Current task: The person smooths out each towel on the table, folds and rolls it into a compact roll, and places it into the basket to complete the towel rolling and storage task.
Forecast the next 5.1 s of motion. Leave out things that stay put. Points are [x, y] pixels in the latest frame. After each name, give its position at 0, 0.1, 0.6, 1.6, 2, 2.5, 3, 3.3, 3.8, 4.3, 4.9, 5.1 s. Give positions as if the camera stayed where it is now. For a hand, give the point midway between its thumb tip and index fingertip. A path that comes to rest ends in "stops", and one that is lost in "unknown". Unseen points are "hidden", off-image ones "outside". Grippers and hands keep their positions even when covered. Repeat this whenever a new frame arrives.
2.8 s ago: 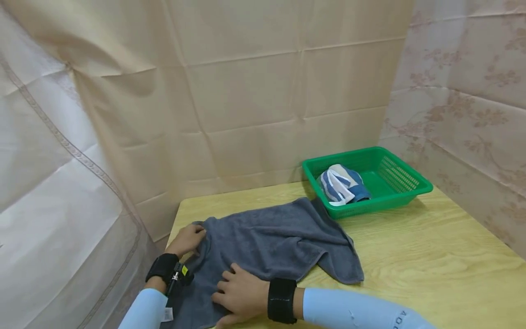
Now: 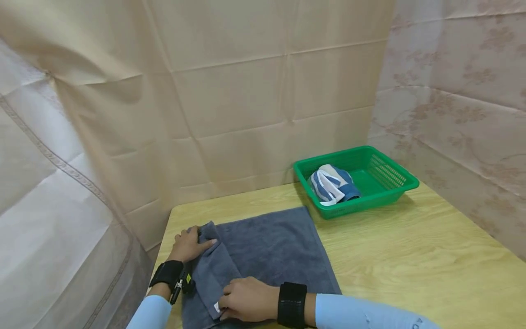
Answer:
left hand: [208, 235] [208, 237] [216, 197] [250, 236] [242, 222] [244, 191] [269, 226] [245, 227] [225, 231] [223, 232] [212, 233] [208, 232]
right hand: [223, 314] [228, 304] [286, 266] [300, 261] [296, 266] [299, 266] [316, 258] [293, 228] [264, 249] [210, 326] [204, 326] [205, 318]

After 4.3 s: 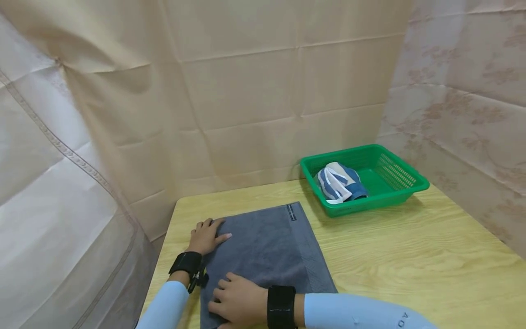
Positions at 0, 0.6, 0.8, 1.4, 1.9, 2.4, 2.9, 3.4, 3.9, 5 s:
grey towel: [263, 260] [264, 256] [264, 255] [271, 246] [287, 256] [283, 254] [286, 253] [283, 256] [284, 267] [279, 276]
left hand: [228, 226] [217, 228] [213, 226] [236, 186] [288, 229] [287, 232] [286, 233] [280, 235] [260, 224] [247, 233]
right hand: [213, 319] [208, 319] [209, 311] [281, 277] [324, 295] [287, 279] [273, 297] [269, 294] [286, 217] [289, 227]

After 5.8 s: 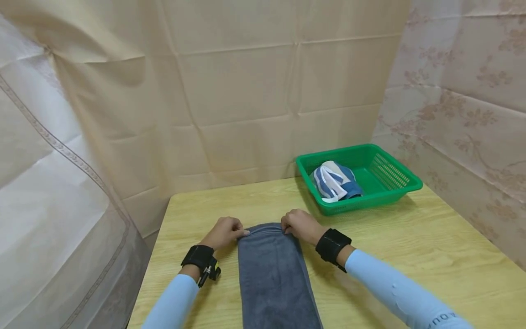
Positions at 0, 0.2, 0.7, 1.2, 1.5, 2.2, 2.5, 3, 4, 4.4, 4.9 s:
grey towel: [275, 276] [275, 275] [275, 274] [276, 274] [277, 272] [277, 273] [277, 272] [277, 273] [268, 266] [269, 270] [269, 270]

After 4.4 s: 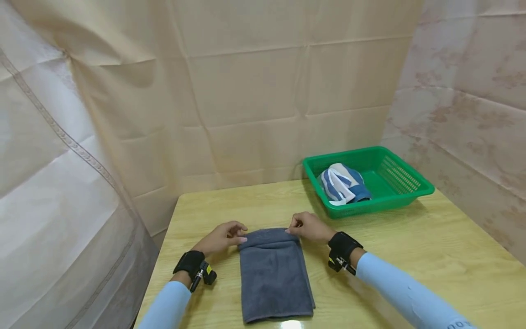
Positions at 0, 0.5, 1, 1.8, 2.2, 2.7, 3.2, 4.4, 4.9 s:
grey towel: [275, 271] [274, 272] [275, 268] [273, 257] [274, 257] [273, 258] [269, 244] stops

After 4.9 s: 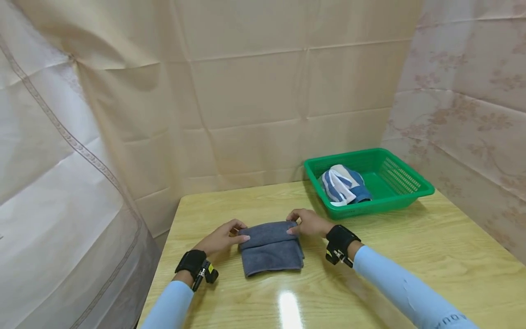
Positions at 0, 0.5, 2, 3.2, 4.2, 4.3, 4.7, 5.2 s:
grey towel: [271, 247] [271, 247] [268, 247] [266, 238] [267, 239] [267, 240] [267, 242] [266, 245]
left hand: [248, 232] [248, 239] [247, 240] [249, 239] [248, 237] [249, 237] [251, 241] [254, 247]
right hand: [289, 227] [289, 228] [289, 239] [287, 235] [284, 230] [285, 231] [288, 239] [289, 244]

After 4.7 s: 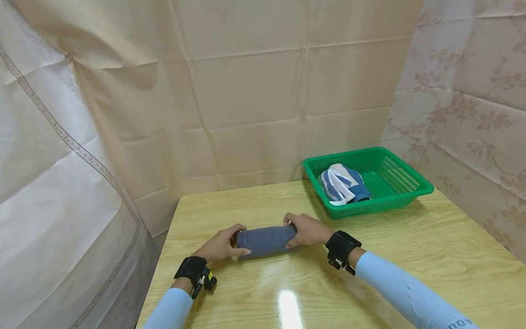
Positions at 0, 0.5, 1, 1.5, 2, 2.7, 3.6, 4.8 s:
grey towel: [266, 241] [265, 244] [265, 244] [274, 234] [299, 198] [326, 179] [332, 179] [339, 173]
blue and white striped towel: [344, 185] [344, 185] [344, 185] [344, 185] [344, 185] [344, 185] [344, 185] [327, 194]
left hand: [250, 240] [253, 246] [252, 248] [254, 240] [293, 229] [330, 215] [332, 213] [333, 210]
right hand: [287, 238] [288, 244] [282, 245] [292, 237] [315, 211] [338, 194] [344, 192] [352, 185]

